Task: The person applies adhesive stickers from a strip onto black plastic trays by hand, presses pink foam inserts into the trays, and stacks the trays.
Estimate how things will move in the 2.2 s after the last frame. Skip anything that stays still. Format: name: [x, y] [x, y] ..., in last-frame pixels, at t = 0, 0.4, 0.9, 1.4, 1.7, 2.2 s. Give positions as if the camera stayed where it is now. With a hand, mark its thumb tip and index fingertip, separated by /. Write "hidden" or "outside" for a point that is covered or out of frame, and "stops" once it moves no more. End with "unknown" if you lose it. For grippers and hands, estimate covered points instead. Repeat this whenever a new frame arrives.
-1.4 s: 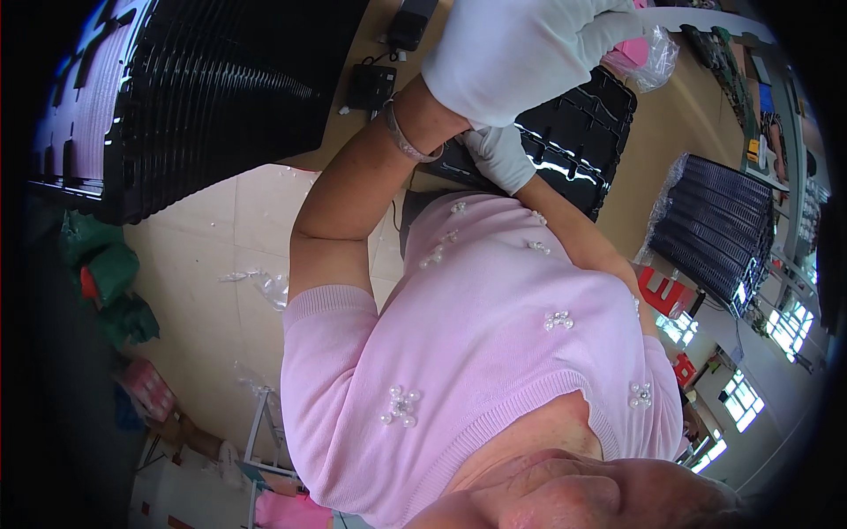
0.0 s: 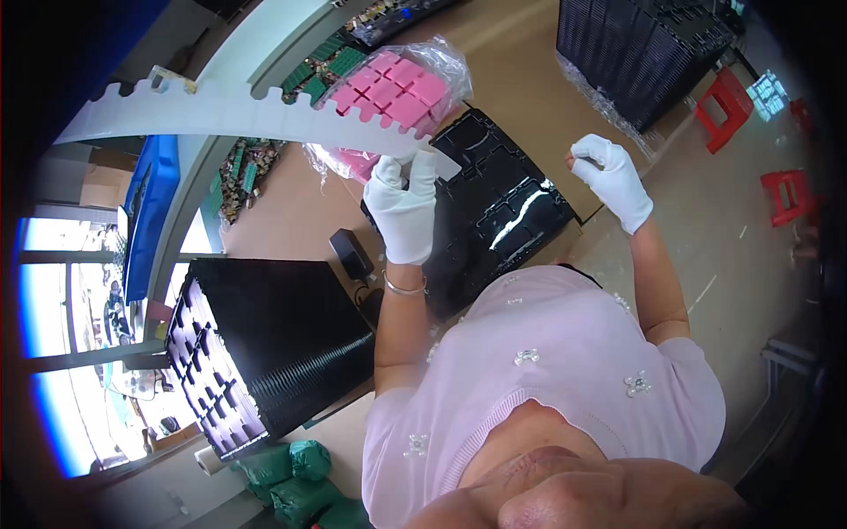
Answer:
long white sticker backing strip: [265, 119] [248, 113] [264, 122] [271, 186] [278, 181] [279, 182]
small white adhesive sticker: hidden [423, 145] [446, 183] [545, 199] stops
left hand: [427, 152]/[423, 152] [428, 164]/[420, 158] [398, 147]/[396, 145] [312, 195]/[315, 190] [319, 191]/[325, 186] [319, 192]/[322, 186]
right hand: [576, 169]/[573, 164] [439, 152]/[434, 140] [469, 176]/[476, 175] [551, 191]/[551, 192] [551, 194]/[551, 195] [546, 198]/[548, 197]

